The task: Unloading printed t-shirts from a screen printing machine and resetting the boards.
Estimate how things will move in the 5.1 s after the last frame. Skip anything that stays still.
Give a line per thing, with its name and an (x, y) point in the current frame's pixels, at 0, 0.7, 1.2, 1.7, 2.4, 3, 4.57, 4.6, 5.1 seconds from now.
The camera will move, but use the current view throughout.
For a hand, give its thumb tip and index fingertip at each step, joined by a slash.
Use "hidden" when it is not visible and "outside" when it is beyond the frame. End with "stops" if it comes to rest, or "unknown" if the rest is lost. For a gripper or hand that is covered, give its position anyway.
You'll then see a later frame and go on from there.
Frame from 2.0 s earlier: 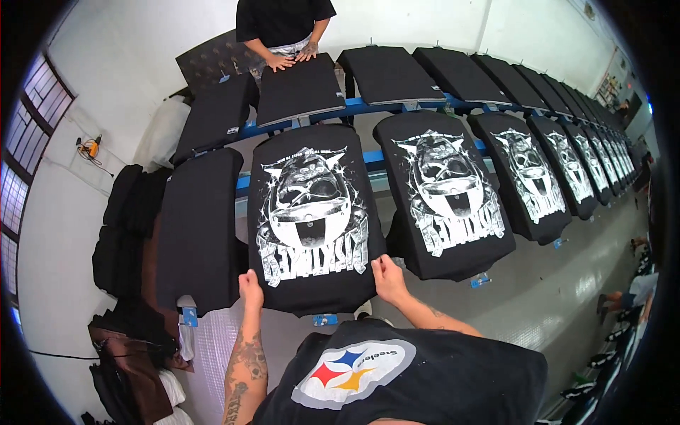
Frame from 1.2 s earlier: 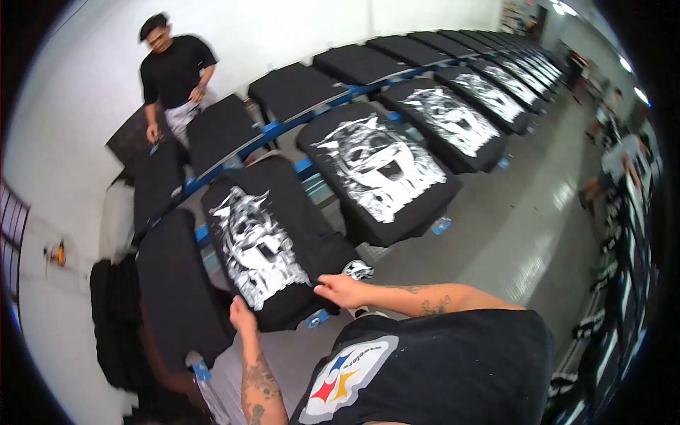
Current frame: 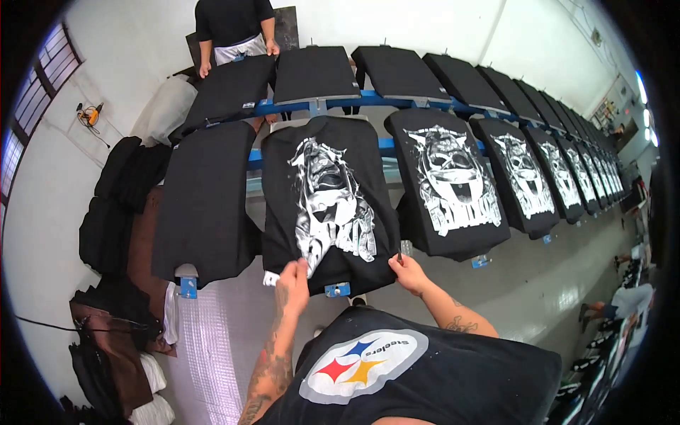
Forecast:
black t-shirt with white skull print: (327, 204) (326, 272) (314, 314) (286, 377) (342, 407) (327, 357) (343, 241) (344, 243) (337, 272)
small metal scraper blade: (399, 257) (305, 248) (242, 240) (266, 287) (358, 416) (391, 375) (405, 204) (405, 207) (398, 206)
left hand: (302, 263)/(300, 267) (285, 385)/(308, 377) outside outside (351, 373)/(360, 361) (271, 379)/(270, 379) (273, 214)/(257, 216) (274, 206)/(259, 214) (263, 219)/(260, 225)
right hand: (389, 261)/(390, 268) (336, 203)/(343, 201) (250, 246)/(256, 238) (326, 268)/(330, 275) (368, 417)/(369, 399) (392, 386)/(399, 364) (409, 211)/(407, 209) (410, 214)/(411, 211) (404, 201)/(402, 205)

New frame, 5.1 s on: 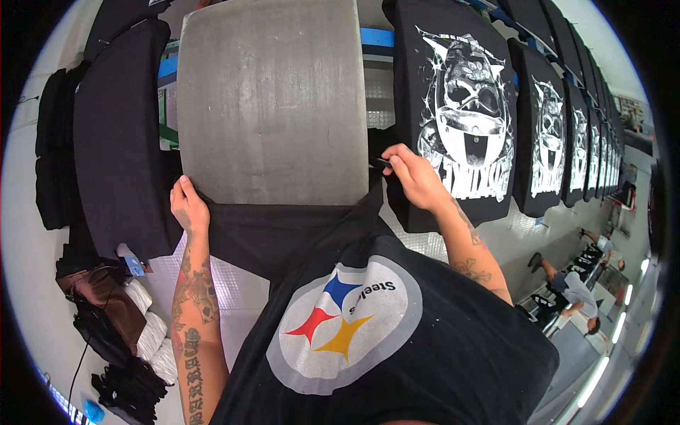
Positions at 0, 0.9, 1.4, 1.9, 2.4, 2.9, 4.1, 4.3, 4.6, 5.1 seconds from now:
right hand: (392, 162)/(388, 160) (346, 147)/(334, 135) (349, 121)/(334, 104) (321, 81)/(306, 70) (320, 86)/(302, 76) (318, 71)/(303, 59) (367, 140)/(356, 127) (388, 186)/(376, 172) (386, 189)/(372, 178) (379, 180)/(364, 167)

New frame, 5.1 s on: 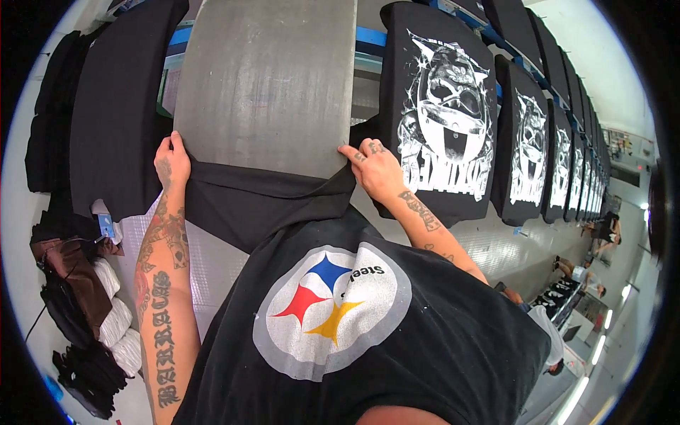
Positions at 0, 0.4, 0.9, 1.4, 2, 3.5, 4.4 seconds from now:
black t-shirt with white skull print: (260, 202) (261, 202) (260, 137) (263, 84) (270, 80) (257, 90) (257, 90)
black t-shirt with white skull print: (444, 115) (444, 115) (444, 115) (444, 115) (444, 115) (442, 125) (460, 162)
small metal scraper blade: hidden (365, 140) hidden hidden outside hidden hidden
left hand: (174, 131)/(175, 138) (176, 132)/(174, 137) (143, 56)/(148, 50) outside (213, 4)/outside (349, 175)/(348, 173) (411, 172)/(394, 173)
right hand: (359, 161)/(346, 146) (357, 148)/(361, 137) (374, 45)/(381, 51) outside outside (479, 192)/(473, 194) (476, 251)/(488, 253)

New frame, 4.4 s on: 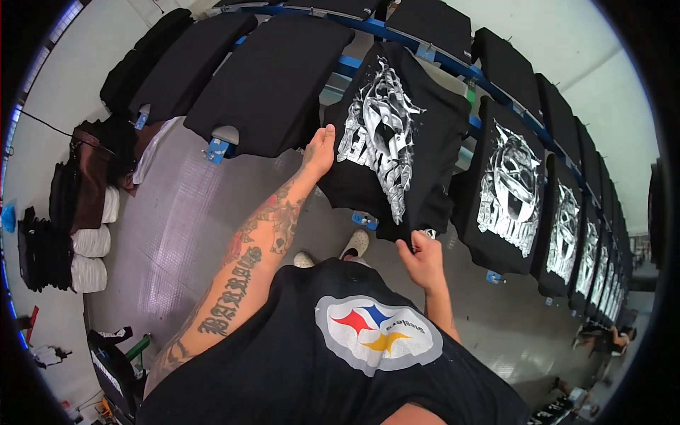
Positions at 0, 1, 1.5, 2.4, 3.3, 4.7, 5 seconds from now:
black t-shirt with white skull print: (391, 138) (360, 229) (283, 279) (318, 287) (360, 229) (419, 132) (424, 138)
left hand: (334, 127)/(330, 140) (287, 342)/(302, 343) (238, 348)/(242, 342) (204, 275)/(203, 262) (47, 146)/(45, 122) (343, 136)/(360, 141) (360, 132)/(370, 138)
right hand: (404, 239)/(423, 249) (309, 140)/(318, 128) (246, 225)/(243, 212) (424, 363)/(420, 362) (514, 142)/(510, 142) (446, 159)/(450, 152) (442, 160)/(448, 149)

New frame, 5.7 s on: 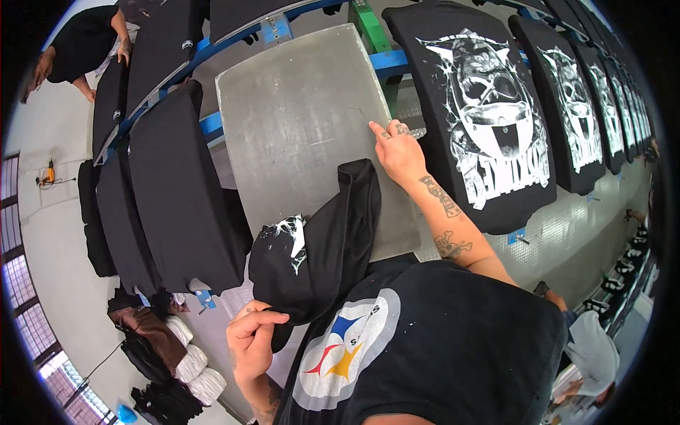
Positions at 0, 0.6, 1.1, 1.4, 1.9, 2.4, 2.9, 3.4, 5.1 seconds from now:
black t-shirt with white skull print: (316, 250) (312, 247) (308, 250) (310, 251) (308, 251) (307, 250) (306, 250) (297, 255) (282, 266)
right hand: (381, 142)/(373, 123) (378, 120)/(370, 104) (380, 125)/(368, 110) (376, 121)/(363, 105) (383, 129)/(370, 113) (379, 118)/(367, 104) (370, 118)/(359, 103) (282, 110)/(270, 104) (239, 137)/(233, 130)

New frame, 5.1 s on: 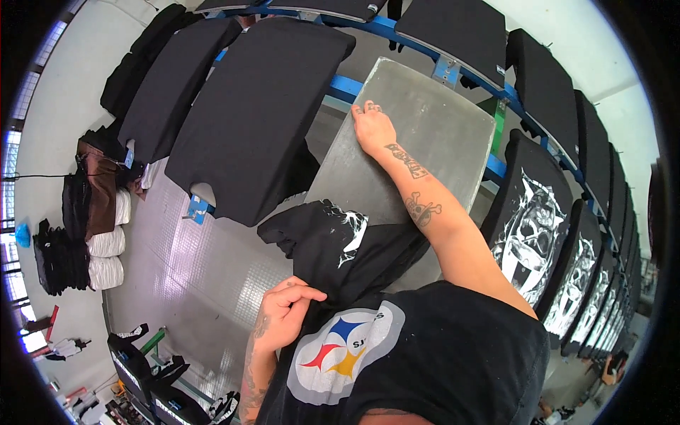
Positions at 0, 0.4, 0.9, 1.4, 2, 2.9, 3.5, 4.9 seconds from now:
black t-shirt with white skull print: (340, 250) (342, 270) (270, 356) (161, 398) (179, 369) (232, 407) (250, 359) (412, 194)
left hand: (306, 297)/(321, 295) (268, 299)/(279, 295) (192, 348)/(197, 352) (103, 410)/(96, 406) (102, 380)/(94, 367) outside (159, 347)/(167, 343) (323, 57)/(321, 58)
right hand: (360, 115)/(358, 106) (419, 125)/(417, 109) (450, 296)/(449, 293) (403, 313)/(403, 314) (421, 315)/(426, 313) (311, 374)/(300, 369) (353, 344)/(355, 340) (497, 163)/(496, 171)

